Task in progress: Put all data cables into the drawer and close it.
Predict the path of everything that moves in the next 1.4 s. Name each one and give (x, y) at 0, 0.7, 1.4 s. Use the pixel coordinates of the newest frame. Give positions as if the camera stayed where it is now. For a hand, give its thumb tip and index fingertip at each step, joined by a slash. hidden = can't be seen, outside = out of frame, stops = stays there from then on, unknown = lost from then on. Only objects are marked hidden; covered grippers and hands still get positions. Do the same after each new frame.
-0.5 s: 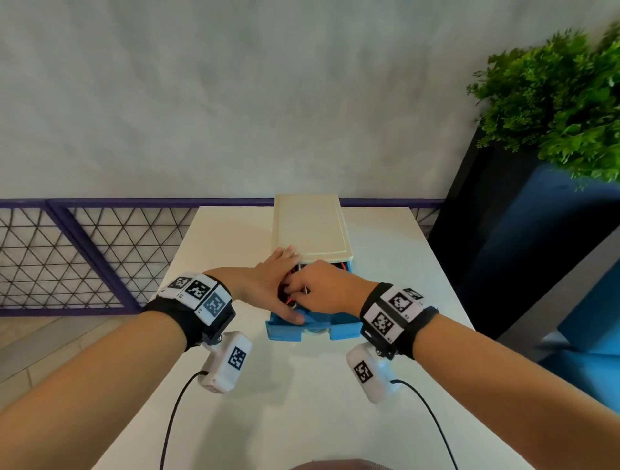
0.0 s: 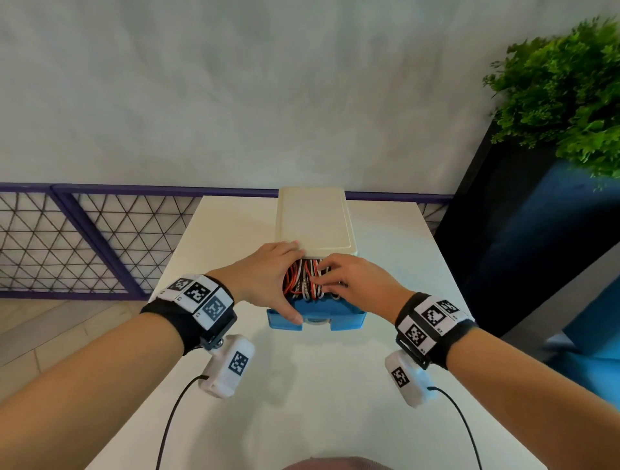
blue plastic drawer: (317, 304) (314, 289) (314, 280)
left hand: (303, 322)/(305, 248) (299, 300)/(309, 252) (287, 283)/(306, 257)
right hand: (323, 289)/(313, 282) (328, 295)/(319, 256) (334, 283)/(321, 263)

